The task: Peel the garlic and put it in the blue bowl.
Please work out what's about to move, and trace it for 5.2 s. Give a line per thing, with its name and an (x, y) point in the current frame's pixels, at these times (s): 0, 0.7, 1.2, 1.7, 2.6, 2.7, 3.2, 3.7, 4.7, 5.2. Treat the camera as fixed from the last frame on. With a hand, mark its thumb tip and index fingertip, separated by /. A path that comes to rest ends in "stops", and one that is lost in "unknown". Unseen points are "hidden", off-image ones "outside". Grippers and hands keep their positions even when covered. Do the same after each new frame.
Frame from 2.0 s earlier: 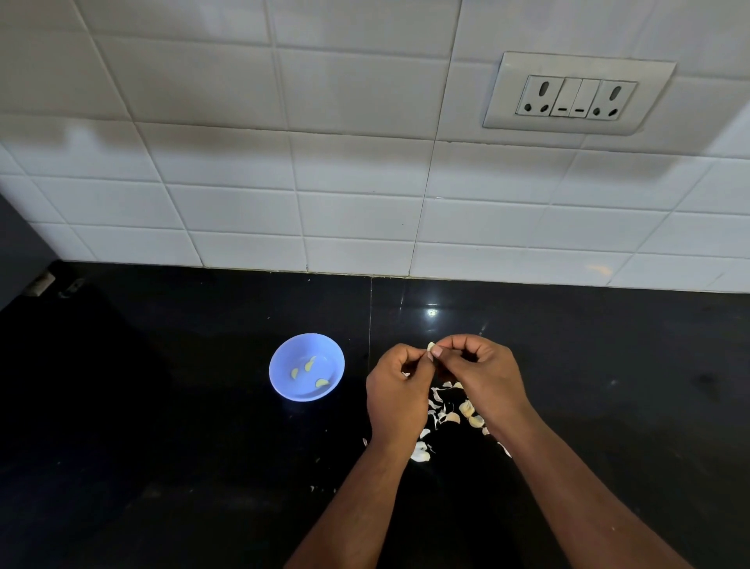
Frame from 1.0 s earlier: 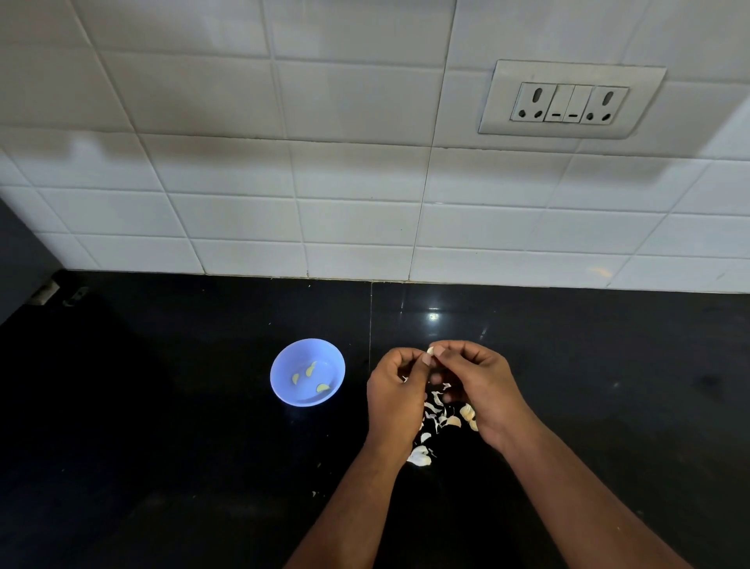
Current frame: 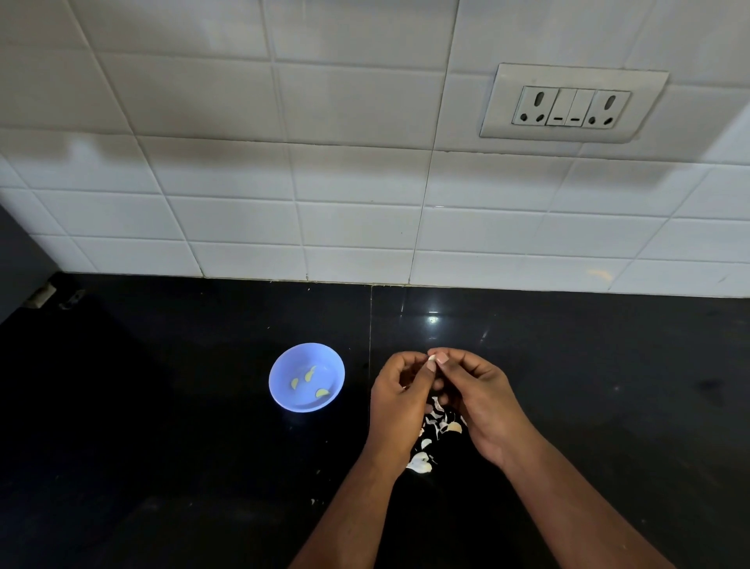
left hand: (431, 363)/(431, 361) (428, 369)/(426, 372) (434, 370)/(437, 372) (434, 374)/(434, 378) (428, 371)/(436, 372) (426, 374)/(434, 374) (424, 377)/(428, 382) (420, 371)/(418, 367) (427, 369)/(439, 376) (428, 368)/(436, 379)
right hand: (439, 361)/(428, 358) (436, 368)/(428, 363) (444, 370)/(438, 367) (439, 375)/(433, 371) (439, 369)/(437, 364) (438, 371)/(436, 364) (435, 368)/(427, 366) (449, 365)/(437, 349) (438, 367)/(432, 362) (447, 372)/(439, 374)

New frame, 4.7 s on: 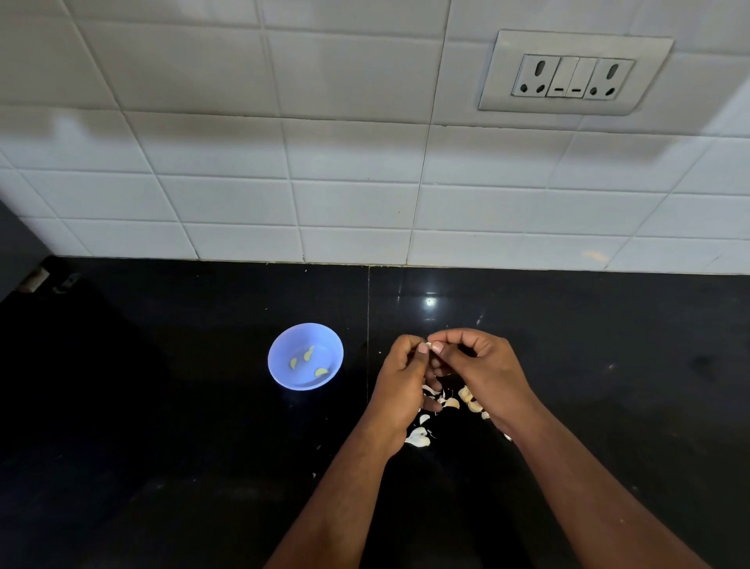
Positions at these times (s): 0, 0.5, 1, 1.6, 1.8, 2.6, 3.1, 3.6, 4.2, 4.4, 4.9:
left hand: (426, 346)/(437, 352) (427, 345)/(434, 356) (432, 350)/(441, 362) (437, 349)/(446, 350) (424, 343)/(432, 341) (434, 351)/(439, 349) (430, 356)/(436, 352) (427, 360)/(435, 356) (415, 357)/(408, 348) (417, 359)/(408, 347) (425, 361)/(412, 332)
right hand: (436, 343)/(430, 338) (445, 349)/(437, 351) (445, 350)/(438, 362) (446, 347)/(440, 361) (452, 354)/(441, 361) (446, 345)/(441, 342) (443, 350)/(439, 359) (439, 354)/(437, 367) (441, 356)/(436, 334) (429, 357)/(422, 353) (430, 360)/(425, 352)

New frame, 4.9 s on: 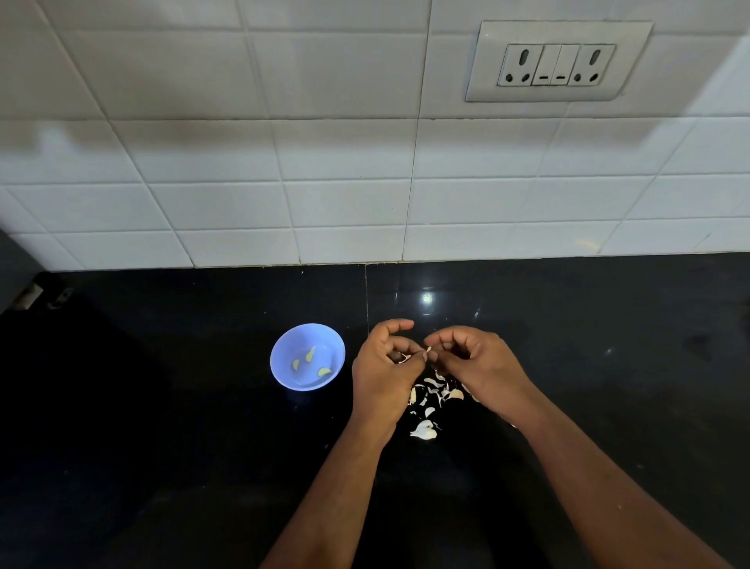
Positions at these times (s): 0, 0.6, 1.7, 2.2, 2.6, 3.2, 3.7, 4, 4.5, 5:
small garlic clove: (427, 351) (415, 353) (423, 351) (419, 349) (338, 348) (296, 373) stops
small garlic clove: hidden hidden hidden hidden (408, 401) (414, 376) (432, 354) (459, 349) (447, 340) (424, 341)
left hand: (427, 353)/(412, 326) (409, 357)/(402, 342) (414, 376)/(414, 375) (395, 391)/(406, 402) (399, 401)/(399, 408) (417, 371)/(415, 376) (428, 352)/(433, 351) (454, 346)/(459, 340) (443, 340)/(444, 343) (417, 344)/(420, 348)
right hand: (432, 352)/(427, 344) (420, 358)/(415, 354) (428, 353)/(420, 345) (418, 352)/(414, 345) (340, 347)/(327, 345) (432, 343)/(426, 343) (462, 358)/(462, 358) (460, 333)/(453, 330) (449, 338)/(445, 340) (422, 343)/(419, 341)

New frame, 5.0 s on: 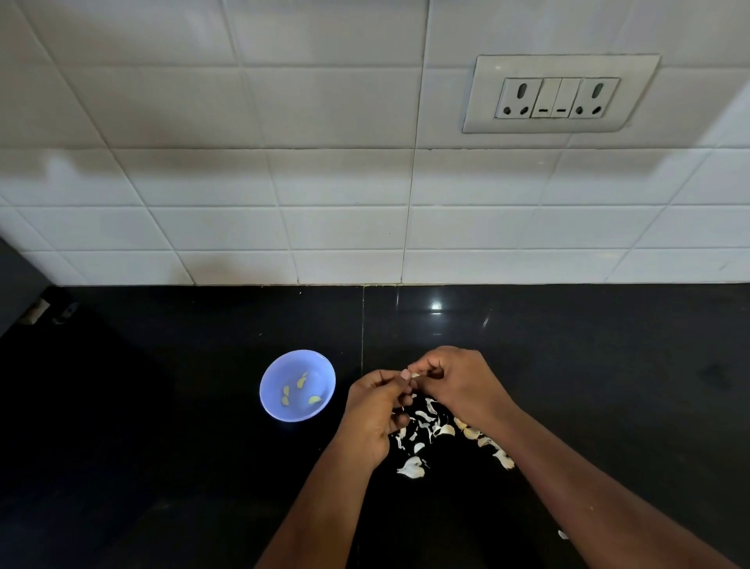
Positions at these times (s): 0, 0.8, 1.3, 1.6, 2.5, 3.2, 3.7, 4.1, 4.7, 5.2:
small garlic clove: (414, 375) (390, 380) (413, 365) (420, 366) (430, 368) (428, 364) (433, 364) (424, 360) (411, 356) (405, 354)
left hand: (407, 378)/(410, 381) (387, 377)/(393, 382) (411, 366)/(415, 368) (415, 367)/(420, 373) (423, 364)/(430, 370) (418, 366)/(417, 386) (425, 363)/(428, 366) (424, 365)/(426, 368) (398, 372)/(403, 378) (408, 399)/(410, 403)
right hand: (411, 378)/(408, 376) (406, 370)/(406, 378) (419, 368)/(410, 367) (423, 374)/(412, 371) (432, 384)/(424, 371) (435, 371)/(426, 361) (438, 371)/(434, 357) (434, 365)/(427, 356) (417, 359)/(409, 355) (410, 362)/(406, 351)

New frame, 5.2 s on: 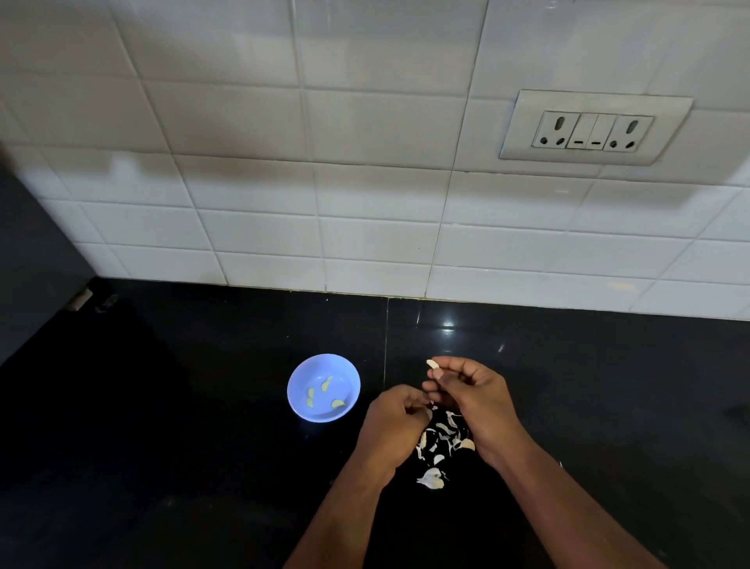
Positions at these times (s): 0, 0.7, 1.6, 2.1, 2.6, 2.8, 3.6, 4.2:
small garlic clove: (432, 365) (433, 374) (437, 381) (435, 377) (422, 368) (428, 372) (396, 367) hidden
left hand: (434, 409)/(435, 413) (427, 367)/(431, 383) (434, 373)/(437, 380) (428, 371)/(439, 378) (417, 366)/(420, 368) (423, 368)/(425, 367) (382, 366)/(393, 366) (320, 370)/(322, 369)
right hand: (437, 373)/(434, 362) (443, 379)/(441, 379) (446, 387)/(444, 395) (439, 378)/(437, 386) (462, 385)/(455, 363) (436, 379)/(431, 359) (435, 371)/(423, 370) (415, 440)/(425, 437)

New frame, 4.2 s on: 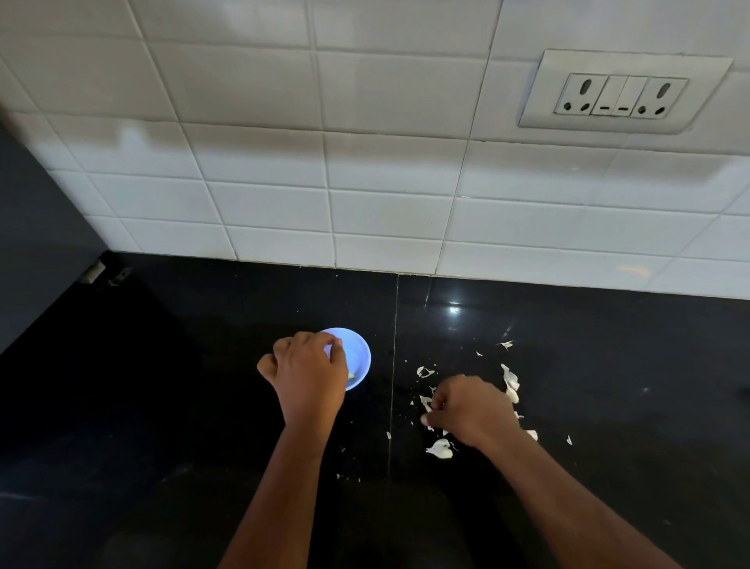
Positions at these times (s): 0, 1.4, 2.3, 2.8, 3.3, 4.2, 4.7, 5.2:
small garlic clove: (427, 406) (427, 366) (431, 370) (429, 369) (426, 386) (424, 372) (442, 356) (440, 361)
left hand: (332, 342)/(334, 342) (420, 369)/(426, 376) (427, 379)/(433, 380) (424, 367)/(419, 393) (424, 386)/(424, 399) (421, 372)/(424, 378) (438, 356)/(444, 364) (431, 359)/(445, 373)
right hand: (425, 412)/(435, 410) (428, 368)/(423, 366) (438, 372)/(428, 366) (451, 362)/(446, 365) (470, 365)/(461, 371) (442, 363)/(437, 365) (444, 361)/(438, 355) (442, 367)/(440, 361)

